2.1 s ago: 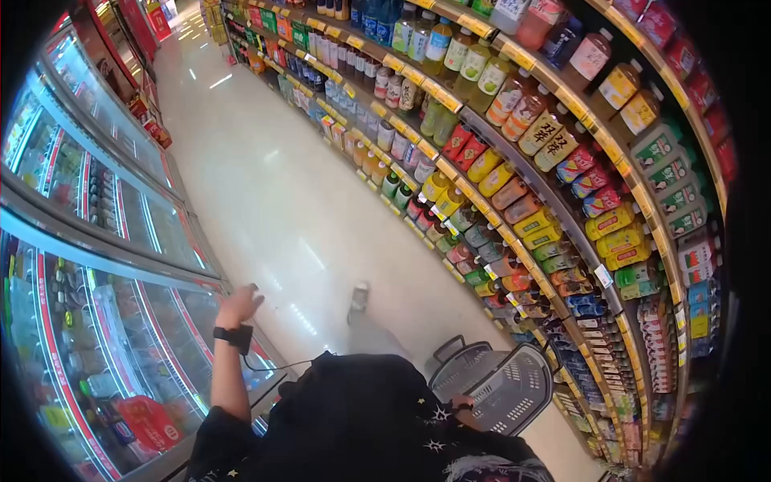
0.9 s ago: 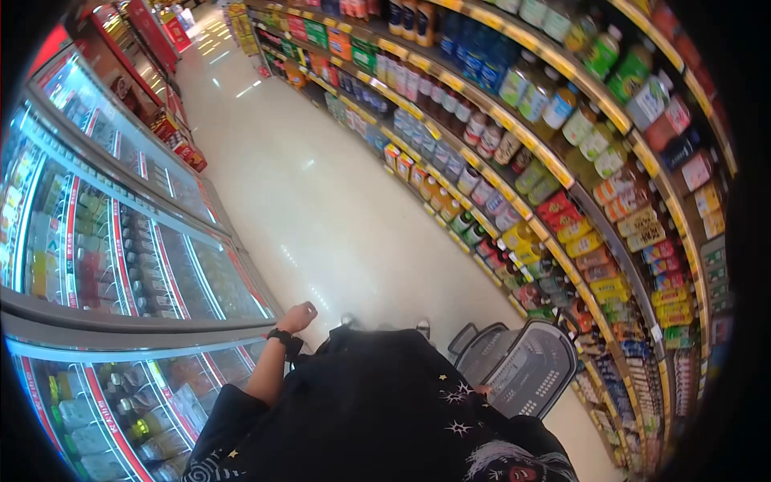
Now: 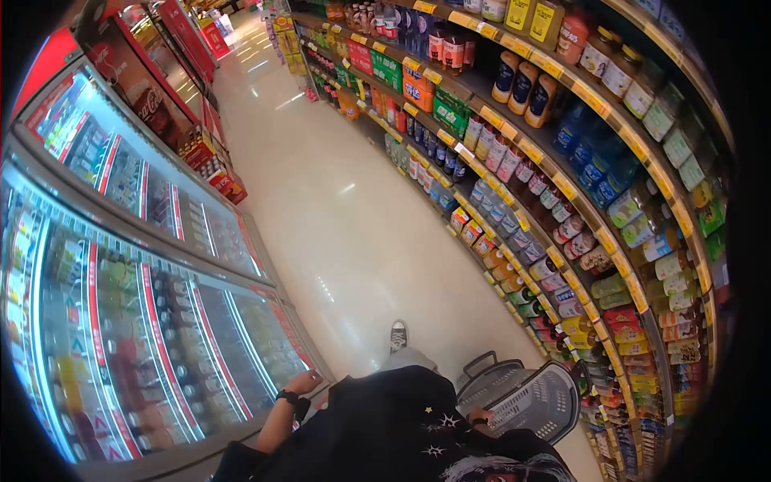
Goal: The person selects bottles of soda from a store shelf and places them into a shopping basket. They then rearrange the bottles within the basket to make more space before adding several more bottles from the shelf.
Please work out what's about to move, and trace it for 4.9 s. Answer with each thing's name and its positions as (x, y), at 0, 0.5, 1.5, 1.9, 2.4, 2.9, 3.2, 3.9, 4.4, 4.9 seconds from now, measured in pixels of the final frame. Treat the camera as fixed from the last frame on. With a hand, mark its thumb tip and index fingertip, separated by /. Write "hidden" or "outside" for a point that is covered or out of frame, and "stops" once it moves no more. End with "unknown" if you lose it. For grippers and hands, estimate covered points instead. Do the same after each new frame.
gray wheeled shopping basket: (530, 405) (519, 381) (456, 291) (427, 255) (393, 241) (354, 207) (351, 198) (339, 186) (343, 186) (345, 183)
left hand: (322, 378)/(318, 378) (303, 345)/(303, 350) (262, 277)/(262, 283) (252, 221)/(253, 228) (243, 190)/(243, 195) (220, 183)/(224, 184) (229, 161)/(232, 164) (251, 147)/(255, 148) (241, 154)/(245, 156) (246, 148)/(249, 150)
right hand: (471, 416)/(480, 406) (459, 388)/(465, 387) (398, 297)/(420, 301) (376, 269)/(388, 277) (339, 249)/(351, 256) (305, 212)/(314, 219) (304, 200)/(310, 206) (303, 176)/(307, 186) (299, 180)/(309, 190) (295, 187)/(306, 192)

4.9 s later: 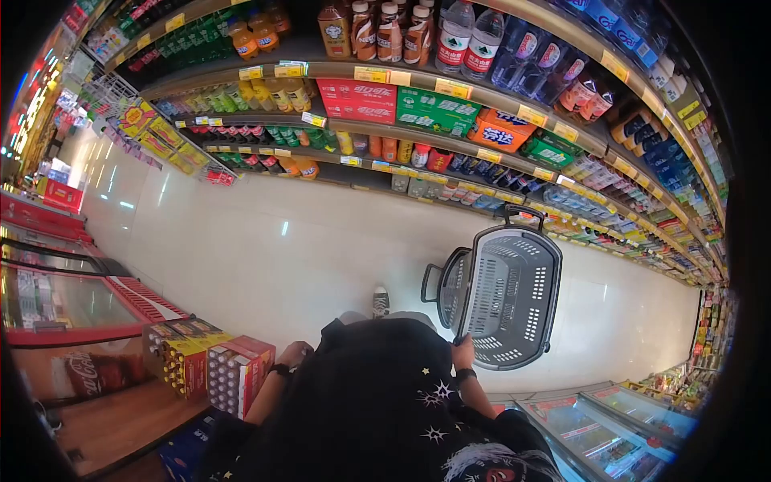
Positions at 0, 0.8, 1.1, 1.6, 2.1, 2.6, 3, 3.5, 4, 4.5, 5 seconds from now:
gray wheeled shopping basket: (508, 298) (503, 296) (503, 296) (502, 296) (521, 293) (519, 283) (511, 275) (472, 285) (416, 269) (361, 250) (347, 265)
left hand: (310, 354)/(311, 350) (312, 353)/(306, 348) (312, 350)/(306, 349) (309, 339)/(306, 343) (304, 328)/(303, 333) (298, 341)/(296, 343) (286, 350)/(282, 352) (265, 365)/(265, 362) (246, 369)/(251, 368) (207, 343)/(213, 345) (181, 308)/(186, 313)
right hand: (448, 344)/(464, 336) (450, 339)/(461, 337) (446, 338)/(459, 335) (447, 332)/(463, 325) (475, 332)/(484, 325) (452, 335)/(453, 329) (450, 314)/(457, 310) (411, 309)/(426, 306) (362, 299)/(380, 294) (316, 296)/(332, 287) (294, 288)/(313, 285)

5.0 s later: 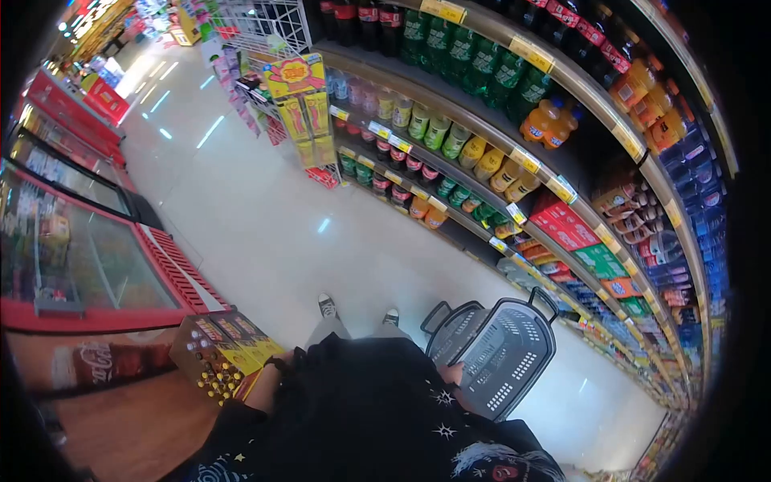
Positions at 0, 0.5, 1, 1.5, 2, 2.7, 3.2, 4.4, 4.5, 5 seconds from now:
gray wheeled shopping basket: (501, 358) (487, 361) (469, 331) (461, 334) stops
green soda bottle with yellow cap: (414, 39) (414, 39) (414, 39) (414, 39) hidden hidden (381, 57) (453, 308) (466, 310) (464, 297)
left hand: (299, 354)/(297, 357) (252, 325)/(253, 319) (266, 282)/(266, 281) (327, 150)/(327, 149) (395, 18)/(398, 22) (405, 20)/(400, 31) (384, 62)/(393, 38) (457, 304)/(473, 319) (474, 306)/(488, 320) (469, 296)/(466, 301)
right hand: (442, 363)/(458, 363) (423, 368)/(439, 369) (409, 333)/(418, 332) (400, 321)/(423, 323) (388, 54)/(406, 51) (412, 15)/(422, 15) (369, 45)/(381, 48) (462, 304)/(471, 316) (471, 305)/(481, 317) (469, 302)/(467, 304)

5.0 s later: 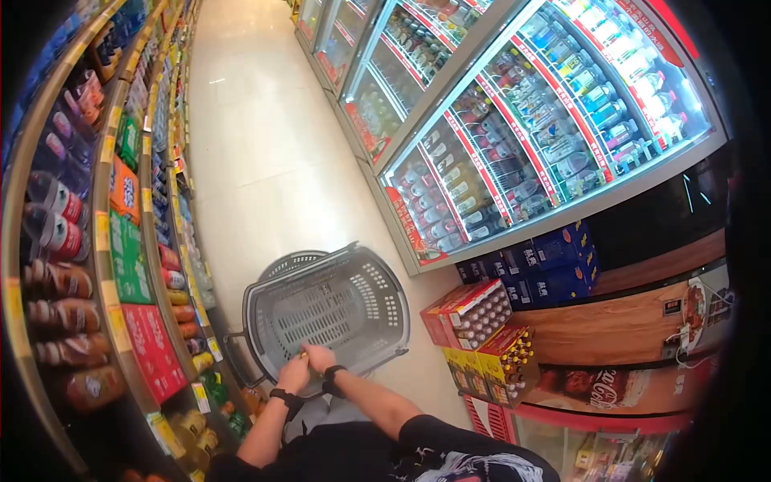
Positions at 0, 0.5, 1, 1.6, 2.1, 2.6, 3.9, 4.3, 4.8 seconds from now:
green soda bottle with yellow cap: outside outside outside outside outside outside hidden outside (440, 415)
left hand: (305, 366)/(308, 360) (306, 376)/(302, 369) (337, 411)/(326, 398) (360, 477)/(355, 475) outside outside outside outside (432, 414)/(428, 400)
right hand: (302, 353)/(304, 349) (306, 363)/(305, 358) (399, 375)/(397, 371) (452, 396)/(451, 391) (390, 434)/(389, 430) outside unknown

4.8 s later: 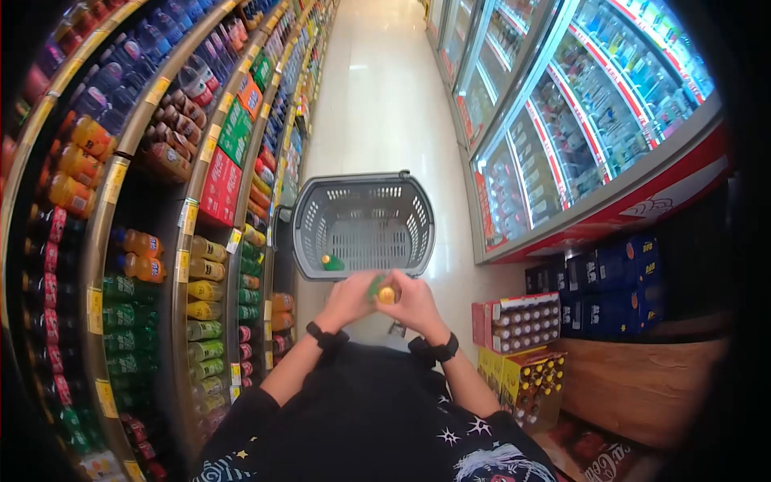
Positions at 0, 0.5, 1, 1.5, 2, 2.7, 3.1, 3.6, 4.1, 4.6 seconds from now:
green soda bottle with yellow cap: (382, 292) (371, 244) (345, 248) (343, 252) (346, 258) stops
green soda bottle with yellow cap: (132, 391) (132, 391) (132, 391) (132, 391) (132, 391) (132, 391) (139, 403) (150, 419) (163, 438) (310, 442)
left hand: (380, 297)/(382, 276) (352, 250)/(362, 229) (340, 254)/(346, 245) (334, 260)/(339, 255) (292, 338)/(290, 339) (140, 402)/(128, 404) (153, 368)/(139, 365) (156, 361)/(146, 355) (176, 420)/(154, 416) (330, 437)/(315, 417)
right hand: (378, 300)/(389, 287) (360, 235)/(374, 228) (348, 246)/(354, 245) (339, 255)/(350, 254) (388, 284)/(387, 289) (146, 402)/(141, 386) (124, 383)/(118, 376) (121, 374)/(116, 362) (168, 464)/(160, 447) (301, 464)/(315, 455)

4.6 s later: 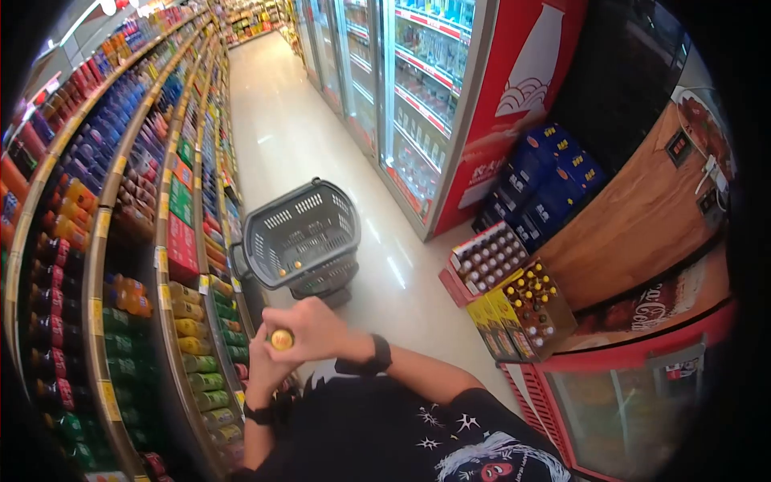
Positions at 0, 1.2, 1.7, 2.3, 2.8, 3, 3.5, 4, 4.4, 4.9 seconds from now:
green soda bottle with yellow cap: (279, 340) (308, 232) (305, 253) (310, 260) stops
green soda bottle with yellow cap: (134, 372) (134, 372) (134, 372) (134, 372) (134, 372) (134, 372) (134, 372) (134, 372) (134, 372) (143, 355)
left hand: (304, 346)/(283, 327) (313, 236)/(304, 228) (312, 257)/(306, 255) (346, 269)/(344, 268) (438, 369)/(436, 374) (421, 383)/(419, 386) (359, 401)/(357, 403) (216, 372)/(208, 374) (137, 375)/(129, 385) (140, 361)/(134, 363)
right hand: (269, 346)/(277, 329) (309, 237)/(309, 233) (302, 256)/(301, 256) (323, 230)/(319, 229) (420, 263)/(417, 263) (417, 275)/(415, 275) (323, 335)/(325, 331) (190, 358)/(179, 355) (118, 361)/(121, 358) (122, 362)/(117, 354)

